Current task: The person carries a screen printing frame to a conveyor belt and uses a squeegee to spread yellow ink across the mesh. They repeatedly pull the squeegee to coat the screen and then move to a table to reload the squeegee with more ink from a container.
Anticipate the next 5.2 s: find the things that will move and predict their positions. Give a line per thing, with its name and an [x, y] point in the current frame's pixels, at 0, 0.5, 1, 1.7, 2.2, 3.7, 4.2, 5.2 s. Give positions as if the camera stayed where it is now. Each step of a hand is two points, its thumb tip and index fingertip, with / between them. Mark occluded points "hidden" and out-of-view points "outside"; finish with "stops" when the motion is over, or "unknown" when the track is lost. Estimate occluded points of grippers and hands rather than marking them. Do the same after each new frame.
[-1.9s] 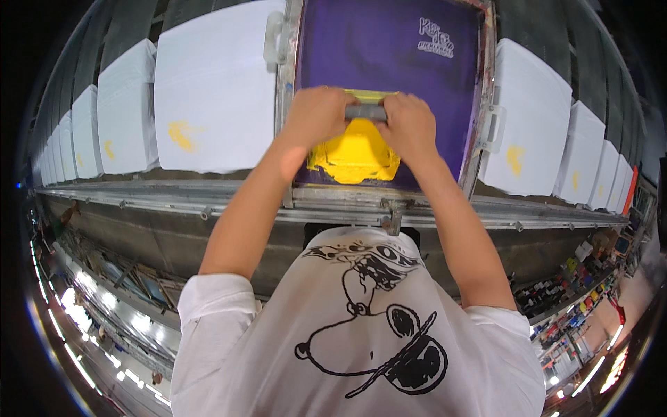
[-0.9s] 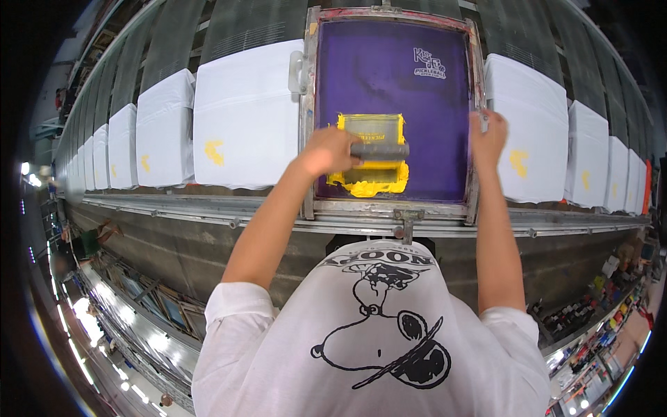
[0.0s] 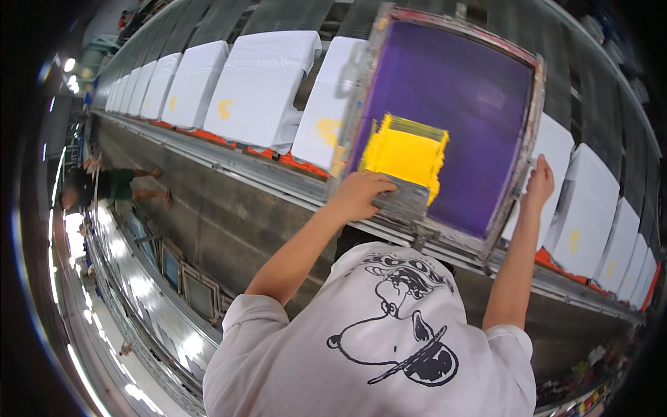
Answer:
purple mesh screen printing frame: [443, 125] [377, 110] [357, 100] [357, 100] [373, 111] [368, 110] [338, 98] [338, 98]
gray squeegee with yellow ink: [397, 198] [324, 159] [345, 108] [339, 105] [338, 129] [325, 119] [321, 106] [310, 137]
left hand: [378, 207]/[393, 188] [306, 166]/[317, 154] [326, 112]/[333, 105] [328, 110]/[336, 102] [317, 133]/[326, 123] [306, 123]/[313, 114] [308, 111]/[313, 104] [294, 141]/[298, 131]
right hand: [540, 155]/[537, 159] [466, 130]/[474, 135] [373, 98]/[391, 85] [346, 117]/[353, 107] [457, 125]/[473, 126] [451, 132]/[461, 133] [323, 119]/[333, 106] [383, 116]/[397, 115]

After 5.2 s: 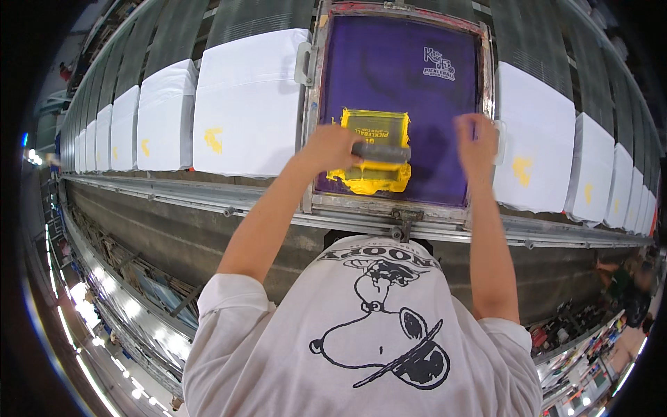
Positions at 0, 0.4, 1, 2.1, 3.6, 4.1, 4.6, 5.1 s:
purple mesh screen printing frame: [401, 105] [409, 106] [270, 101] [235, 102] [247, 97] [220, 103] [252, 97] [205, 103]
gray squeegee with yellow ink: [376, 154] [376, 164] [248, 177] [224, 132] [217, 173] [202, 174] [194, 126] [196, 111]
left hand: [358, 162]/[357, 149] [355, 179]/[370, 157] [235, 189]/[241, 168] [216, 137]/[221, 128] [207, 184]/[211, 169] [194, 185]/[196, 167] [182, 134]/[188, 123] [189, 119]/[194, 109]
right hand: [456, 121]/[467, 118] [507, 121]/[509, 122] [387, 87]/[394, 89] [228, 137]/[229, 128] [356, 78]/[364, 84] [314, 85]/[322, 87] [315, 94]/[332, 93] [198, 118]/[201, 105]

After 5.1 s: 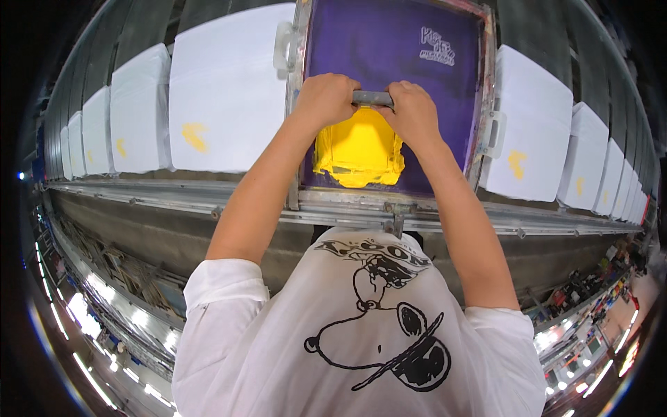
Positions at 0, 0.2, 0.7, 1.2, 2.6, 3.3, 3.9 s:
gray squeegee with yellow ink: [370, 99] [367, 166] [368, 139] [374, 112] [376, 122] [355, 164] [354, 170]
left hand: [351, 107]/[354, 95] [347, 171]/[357, 158] [352, 144]/[352, 138] [351, 124]/[362, 107] [353, 136]/[361, 120] [339, 170]/[345, 154] [341, 171]/[343, 159]
right hand: [380, 110]/[388, 94] [377, 172]/[384, 163] [380, 147]/[389, 138] [497, 113]/[507, 113] [494, 123]/[501, 126] [368, 171]/[375, 158] [368, 172]/[375, 158]

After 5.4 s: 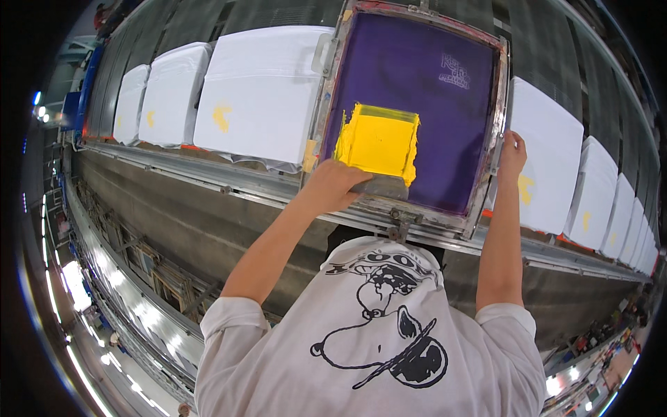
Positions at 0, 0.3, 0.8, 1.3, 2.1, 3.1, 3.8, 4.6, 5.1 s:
purple mesh screen printing frame: [413, 112] [404, 107] [401, 101] [401, 101] [403, 108] [251, 88] [231, 84] [231, 84] [262, 88]
gray squeegee with yellow ink: [377, 186] [383, 114] [374, 130] [379, 101] [372, 125] [222, 149] [228, 91] [223, 125] [230, 96]
left hand: [355, 194]/[366, 177] [365, 120]/[370, 111] [359, 138]/[363, 129] [367, 112]/[365, 106] [355, 134]/[366, 120] [209, 158]/[215, 144] [221, 99]/[227, 92] [217, 129]/[221, 123] [217, 106]/[224, 94]
right hand: [506, 131]/[508, 131] [497, 130]/[502, 133] [380, 141]/[390, 133] [381, 118]/[393, 108] [497, 125]/[501, 128] [347, 82]/[360, 85] [231, 93]/[241, 81] [225, 129]/[232, 122] [330, 82]/[345, 81]

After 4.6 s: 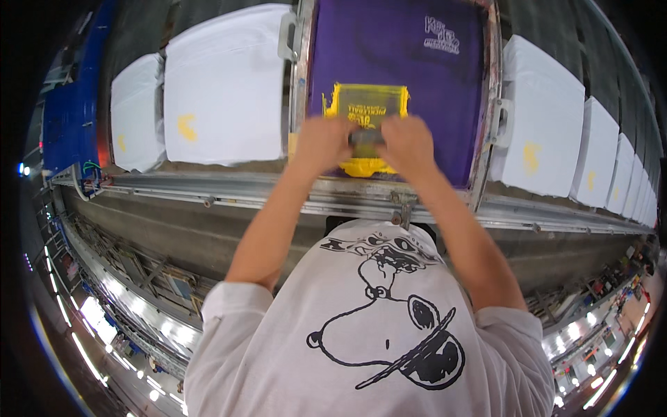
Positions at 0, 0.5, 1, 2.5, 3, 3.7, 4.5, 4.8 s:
purple mesh screen printing frame: [397, 81] [396, 78] [398, 81] [279, 211] [237, 195] [308, 194] [300, 178] [289, 186]
gray squeegee with yellow ink: [365, 137] [374, 92] [363, 168] [208, 160] [191, 141] [224, 137] [223, 142] [211, 147]
left hand: [352, 142]/[354, 132] [353, 108]/[355, 87] [344, 184]/[358, 162] [183, 140]/[225, 146] [171, 124]/[210, 129] [204, 119]/[230, 125] [202, 129]/[233, 128] [187, 135]/[225, 133]
right hand: [372, 144]/[386, 133] [501, 95]/[508, 94] [507, 91]/[511, 89] [450, 351]/[466, 347] [396, 355]/[409, 351] [392, 304]/[405, 308] [408, 296]/[422, 298] [407, 291]/[419, 292]

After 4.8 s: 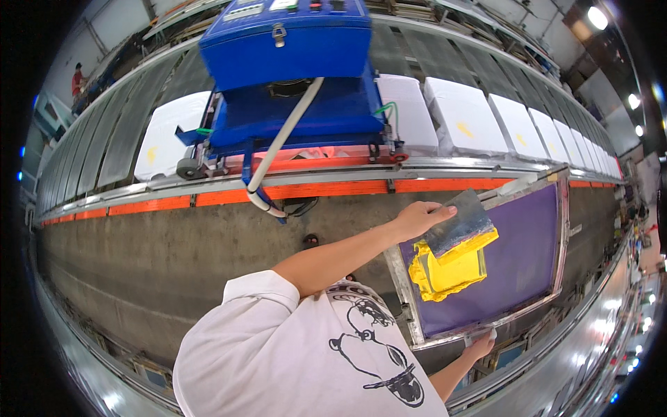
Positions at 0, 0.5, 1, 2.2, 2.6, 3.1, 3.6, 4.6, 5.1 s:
purple mesh screen printing frame: [485, 261] [483, 264] [475, 252] [236, 87] [241, 93] [244, 101] [256, 111] [240, 91] [240, 91]
gray squeegee with yellow ink: [459, 226] [460, 231] [362, 217] [175, 118] [167, 118] [184, 123] [214, 112] [213, 130] [210, 137]
left hand: [454, 210]/[448, 218] [459, 214]/[449, 222] [334, 192]/[354, 200] [160, 115]/[175, 115] [152, 113]/[164, 118] [183, 130]/[176, 135] [203, 119]/[205, 112] [206, 137]/[207, 132] [204, 140]/[206, 135]
right hand: [490, 332]/[491, 333] [491, 334]/[484, 332] [493, 341]/[492, 335] [329, 52]/[331, 57] [337, 78]/[341, 85] [326, 82]/[343, 90] [325, 82]/[343, 88] [221, 131]/[226, 122] [215, 135]/[224, 126]

